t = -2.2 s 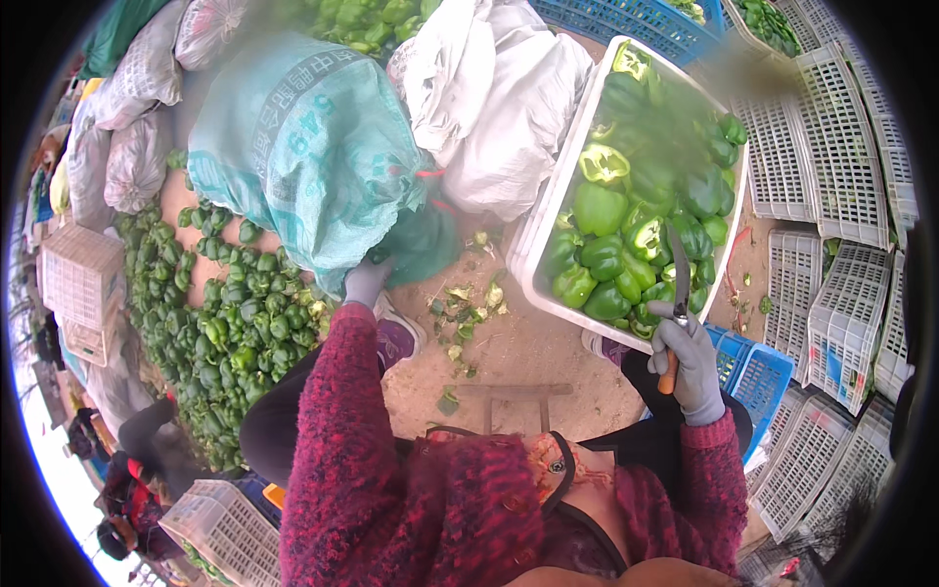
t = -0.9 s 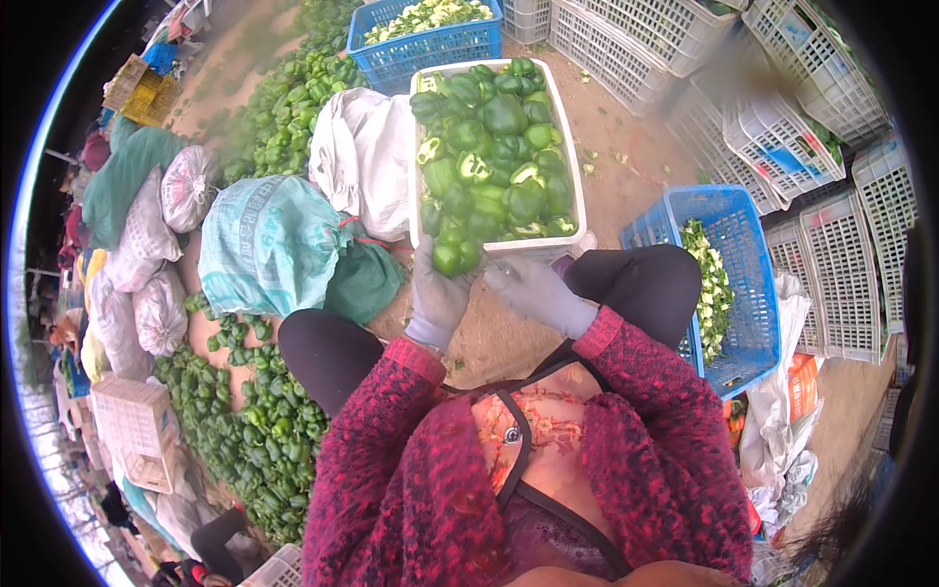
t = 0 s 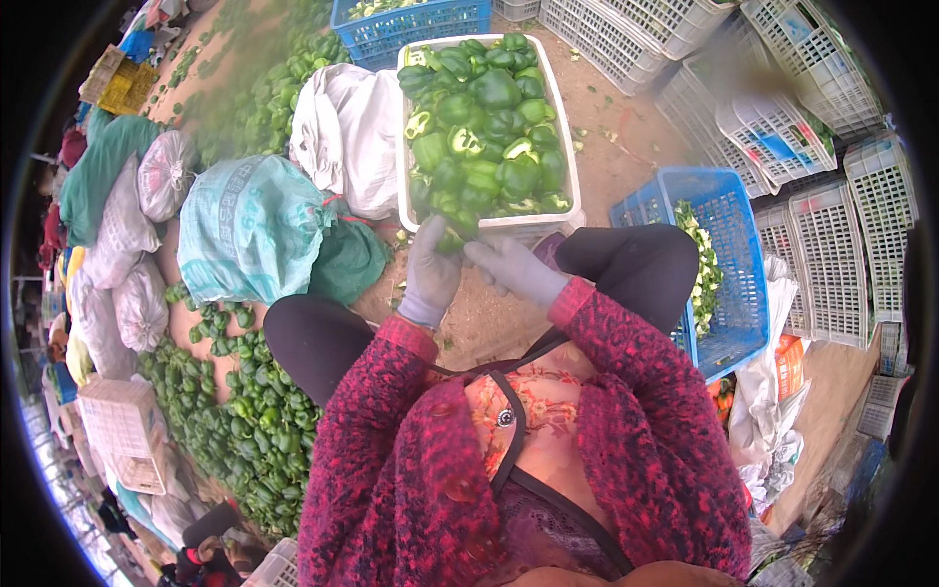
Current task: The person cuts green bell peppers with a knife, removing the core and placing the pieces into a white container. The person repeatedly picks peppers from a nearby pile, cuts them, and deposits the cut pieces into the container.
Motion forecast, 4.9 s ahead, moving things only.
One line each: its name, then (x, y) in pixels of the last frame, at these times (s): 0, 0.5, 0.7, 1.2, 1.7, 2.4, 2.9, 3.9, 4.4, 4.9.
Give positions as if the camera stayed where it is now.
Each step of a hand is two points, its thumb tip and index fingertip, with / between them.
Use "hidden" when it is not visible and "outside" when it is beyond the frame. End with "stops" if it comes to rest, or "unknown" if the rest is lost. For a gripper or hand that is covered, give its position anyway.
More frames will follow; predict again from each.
knife with wooden handle: (478, 242) (491, 220) (494, 205) (557, 42) (560, 35) (481, 183) (682, 126) (687, 126) (560, 132) (544, 130)
green bell pepper: (455, 232) (474, 234) (483, 234) (467, 184) (446, 170) (483, 202) (444, 106) hidden hidden hidden
left hand: (449, 229)/(456, 214) (458, 223)/(471, 209) (471, 231)/(499, 201) (452, 179)/(461, 160) (430, 169)/(443, 143) (464, 176)/(477, 176) (440, 93)/(439, 97) (278, 209)/(291, 201) (327, 301)/(319, 303) (326, 303)/(322, 304)
right hand: (470, 247)/(469, 261) (482, 258)/(488, 201) (489, 246)/(471, 204) (539, 52)/(543, 43) (536, 52)/(538, 46) (484, 202)/(491, 184) (660, 135)/(653, 137) (669, 141)/(658, 123) (555, 138)/(544, 142) (536, 141)/(531, 143)

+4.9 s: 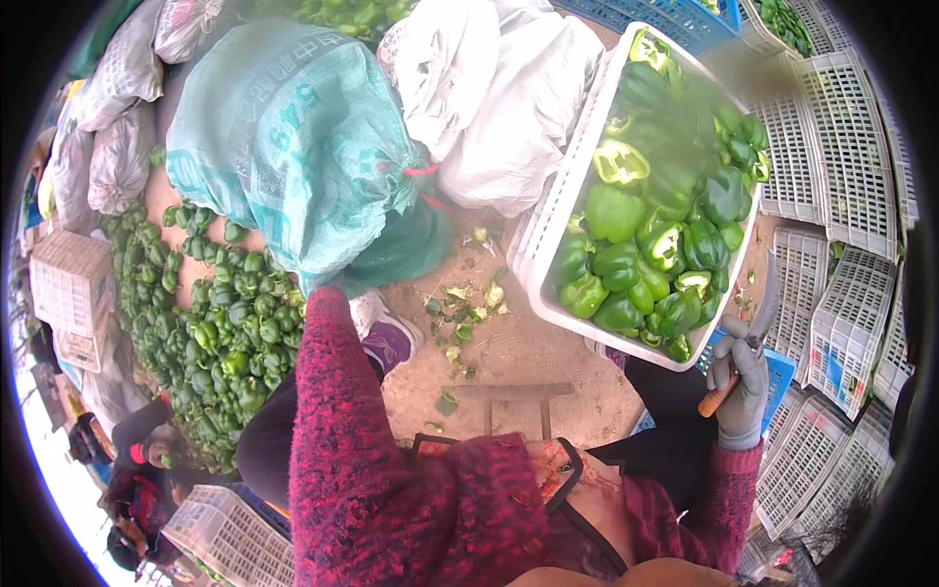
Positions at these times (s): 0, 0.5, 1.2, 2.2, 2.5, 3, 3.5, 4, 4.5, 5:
knife with wooden handle: (754, 338) (677, 380) (640, 413) (613, 375) (669, 403) (688, 395) (789, 428) (765, 397) (757, 409) (704, 436)
green bell pepper: hidden (511, 326) (623, 423) (611, 399) (606, 373) (633, 417) (782, 412) (747, 389) (730, 405) (653, 443)
left hand: (341, 248)/(335, 243) (475, 353)/(499, 277) (614, 424)/(643, 381) (613, 395)/(622, 356) (613, 363)/(626, 343) (630, 434)/(653, 386) (702, 158)/(682, 124) (645, 156)/(647, 108) (680, 300)/(658, 271) (660, 447)/(638, 409)
right hand: (743, 349)/(727, 320) (660, 399)/(653, 366) (630, 433)/(643, 393) (605, 397)/(594, 393) (631, 431)/(662, 385) (648, 425)/(662, 373) (793, 429)/(791, 397) (766, 398)/(750, 373) (737, 424)/(735, 396) (672, 475)/(664, 429)

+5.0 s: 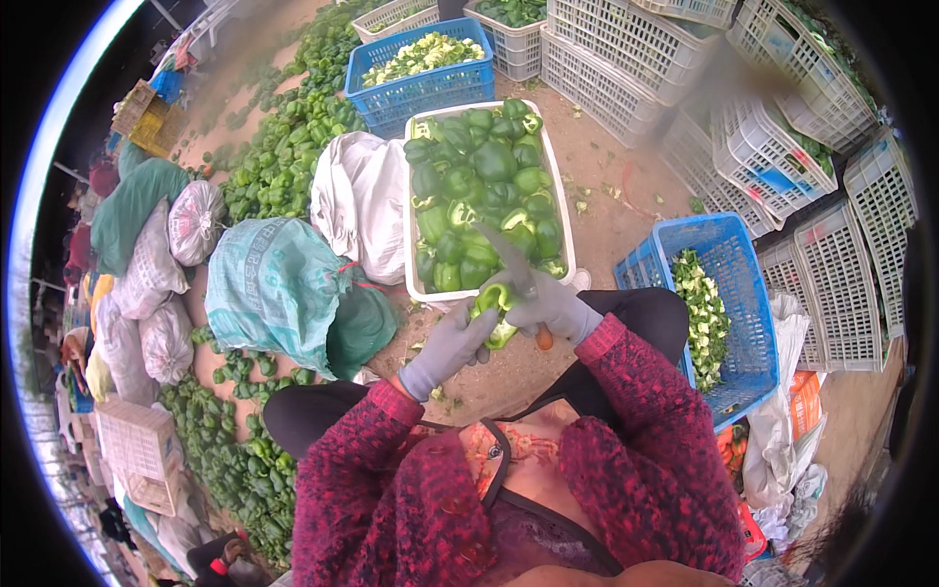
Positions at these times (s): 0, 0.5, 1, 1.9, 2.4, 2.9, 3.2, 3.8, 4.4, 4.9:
knife with wooden handle: (521, 279) (512, 269) (516, 114) (697, 238) (507, 245) (500, 258) (491, 257) (503, 264) (478, 296) (480, 337)
green bell pepper: (494, 313) (486, 281) (506, 120) hidden hidden hidden hidden hidden hidden hidden
green bell pepper: hidden hidden hidden hidden hidden hidden hidden hidden (375, 329) (435, 320)
left hand: (495, 309)/(493, 308) (461, 277)/(476, 287) (391, 297)/(401, 304) (455, 298)/(459, 288) (313, 321)/(303, 326) (285, 325)/(277, 330) (291, 334)/(282, 338) (333, 353)/(322, 353) (354, 338)/(374, 319) (388, 301)/(447, 294)
right hand: (507, 317)/(488, 296) (484, 294)/(483, 261) (509, 136)/(509, 114) (685, 242)/(666, 212) (502, 248)/(495, 257) (495, 257)/(491, 267) (485, 259)/(483, 267) (494, 269)/(491, 273) (466, 305)/(467, 304) (476, 353)/(480, 333)

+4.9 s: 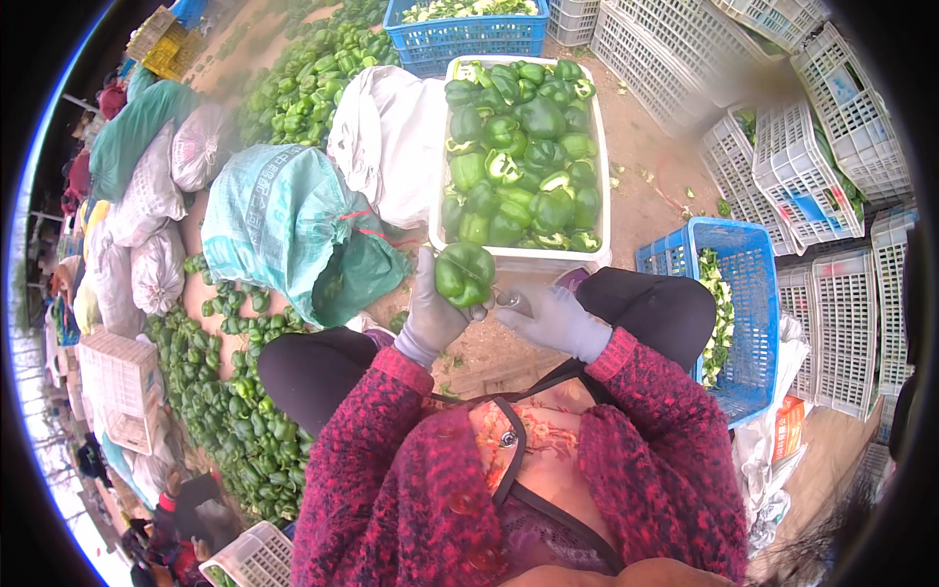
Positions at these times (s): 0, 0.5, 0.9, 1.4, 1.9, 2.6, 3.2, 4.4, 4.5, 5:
knife with wooden handle: (506, 299) (512, 290) (510, 279) (528, 262) (534, 256) (593, 194) (517, 233) (528, 244) (529, 245) (715, 218)
green bell pepper: (464, 274) (481, 266) (488, 264) (481, 251) (509, 285) (483, 246) (478, 232) (507, 279) (507, 279) (438, 197)
left hand: (415, 247)/(480, 249) (478, 256)/(473, 244) (486, 259)/(483, 235) (472, 242)/(492, 230) (523, 280)/(505, 254) (476, 237)/(490, 220) (455, 238)/(469, 207) (474, 249)/(501, 245) (476, 247)/(504, 245) (446, 192)/(433, 180)
right hand: (502, 317)/(507, 296) (504, 304)/(506, 291) (504, 296)/(508, 290) (511, 281)/(523, 246) (510, 289)/(514, 257) (571, 197)/(554, 183) (500, 240)/(511, 207) (511, 267)/(519, 260) (513, 265)/(518, 262) (703, 215)/(684, 209)

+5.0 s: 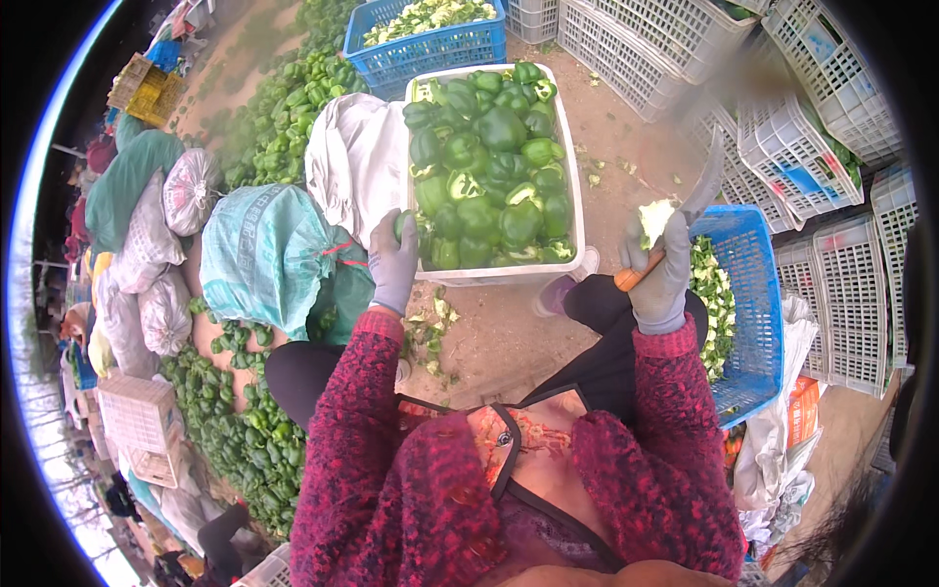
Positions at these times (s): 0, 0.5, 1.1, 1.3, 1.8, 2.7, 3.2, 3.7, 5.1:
knife with wooden handle: (685, 216) (657, 221) (773, 264) (731, 206) (431, 313) (468, 312) (480, 306) (581, 215) (512, 288)
green bell pepper: (405, 226) (436, 190) hidden hidden hidden hidden hidden hidden hidden
small green bell pepper: (395, 346) (395, 346) (395, 346) (394, 342) (375, 298) (429, 303) (463, 332) (462, 279) (487, 310)
left hand: (411, 221)/(399, 209) (440, 198)/(430, 180) (345, 327)/(341, 325) (409, 351)/(402, 334) (378, 300)/(381, 276) (423, 290)/(420, 259) (460, 311)/(471, 297) (443, 256)/(466, 252) (499, 307)/(504, 291)
right hand: (671, 215)/(650, 210) (653, 222)/(629, 223) (761, 253)/(758, 247) (713, 207)/(708, 191) (427, 330)/(437, 320) (457, 334)/(464, 307) (460, 336)/(466, 298) (558, 220)/(564, 225) (499, 310)/(510, 290)

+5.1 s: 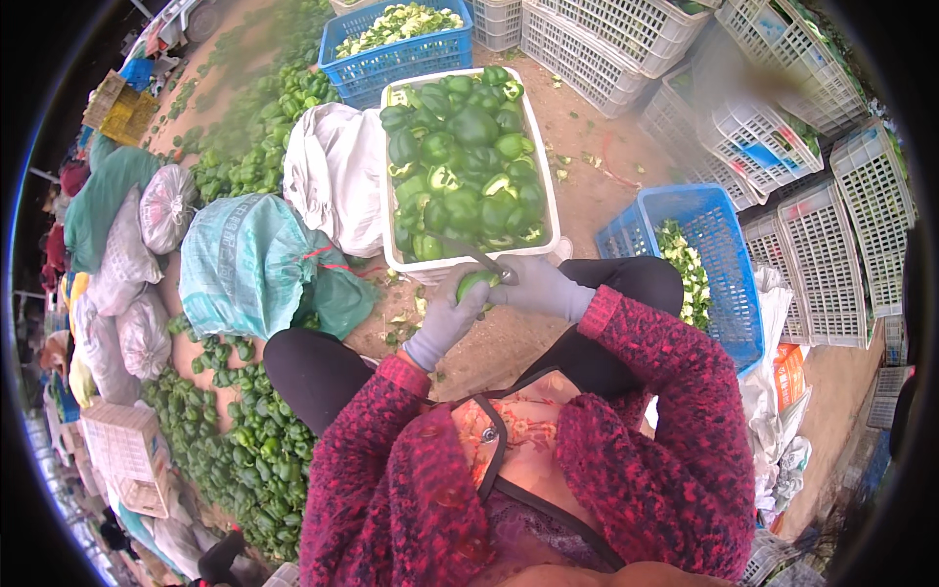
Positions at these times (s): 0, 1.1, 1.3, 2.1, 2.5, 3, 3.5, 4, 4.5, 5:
knife with wooden handle: (496, 269) (724, 282) (739, 215) (469, 229) (453, 295) (454, 291) (461, 278) (495, 253) (567, 197) (564, 192)
small green bell pepper: (475, 286) (397, 140) hidden hidden hidden hidden hidden hidden hidden hidden
green bell pepper: hidden hidden hidden (331, 306) (416, 280) (423, 281) (428, 269) (450, 262) (541, 187) (537, 187)
left hand: (486, 285)/(488, 272) (404, 169)/(394, 154) (332, 315)/(331, 320) (327, 301)/(335, 303) (376, 265)/(428, 275) (381, 272)/(442, 274) (434, 265)/(425, 250) (433, 250)/(452, 256) (438, 210)/(434, 182) (439, 119)/(437, 112)
right hand: (485, 289)/(493, 272) (717, 275)/(724, 272) (723, 215)/(721, 211) (458, 252)/(461, 245) (448, 311)/(447, 288) (449, 301)/(453, 291) (457, 291)/(461, 276) (479, 284)/(481, 235) (568, 182)/(539, 171) (559, 186)/(536, 182)

